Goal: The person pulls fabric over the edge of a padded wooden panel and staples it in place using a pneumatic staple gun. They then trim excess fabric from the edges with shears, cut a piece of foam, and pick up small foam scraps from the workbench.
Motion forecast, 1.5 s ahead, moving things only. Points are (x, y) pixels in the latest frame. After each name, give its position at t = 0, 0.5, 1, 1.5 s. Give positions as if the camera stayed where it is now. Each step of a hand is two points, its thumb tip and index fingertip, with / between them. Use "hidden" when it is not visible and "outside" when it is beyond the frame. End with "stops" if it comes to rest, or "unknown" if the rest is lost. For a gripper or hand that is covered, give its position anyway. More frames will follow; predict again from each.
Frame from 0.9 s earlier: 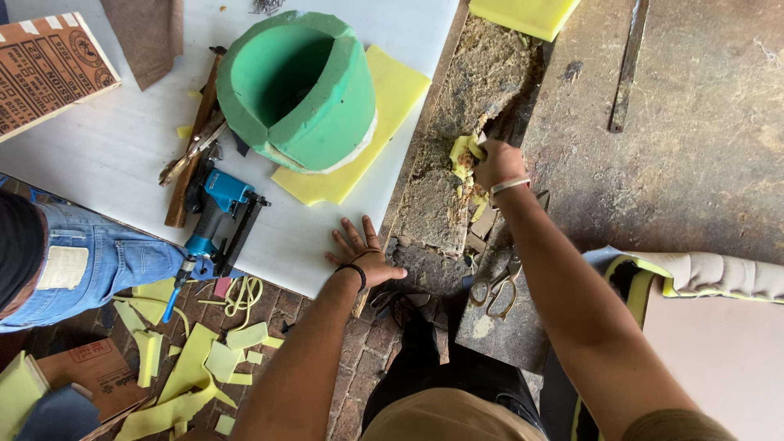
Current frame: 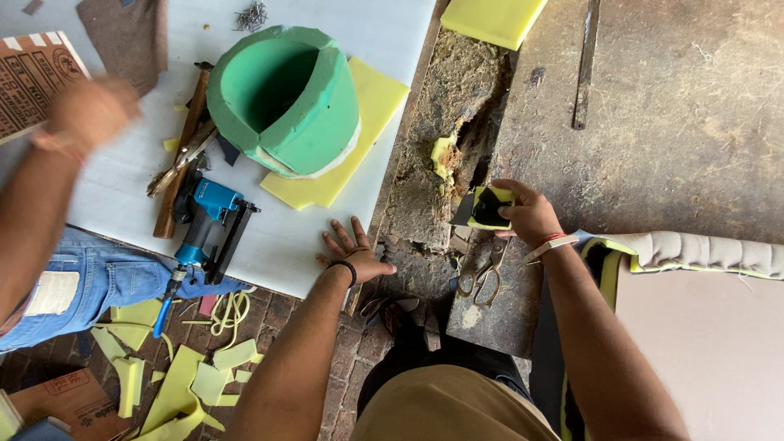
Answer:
yellow foam scrap with black fabric: (488, 207) (464, 186) (444, 202) (472, 136)
right hand: (502, 214)/(493, 187) (484, 183)/(474, 180) (447, 213)/(450, 198) (476, 133)/(480, 129)

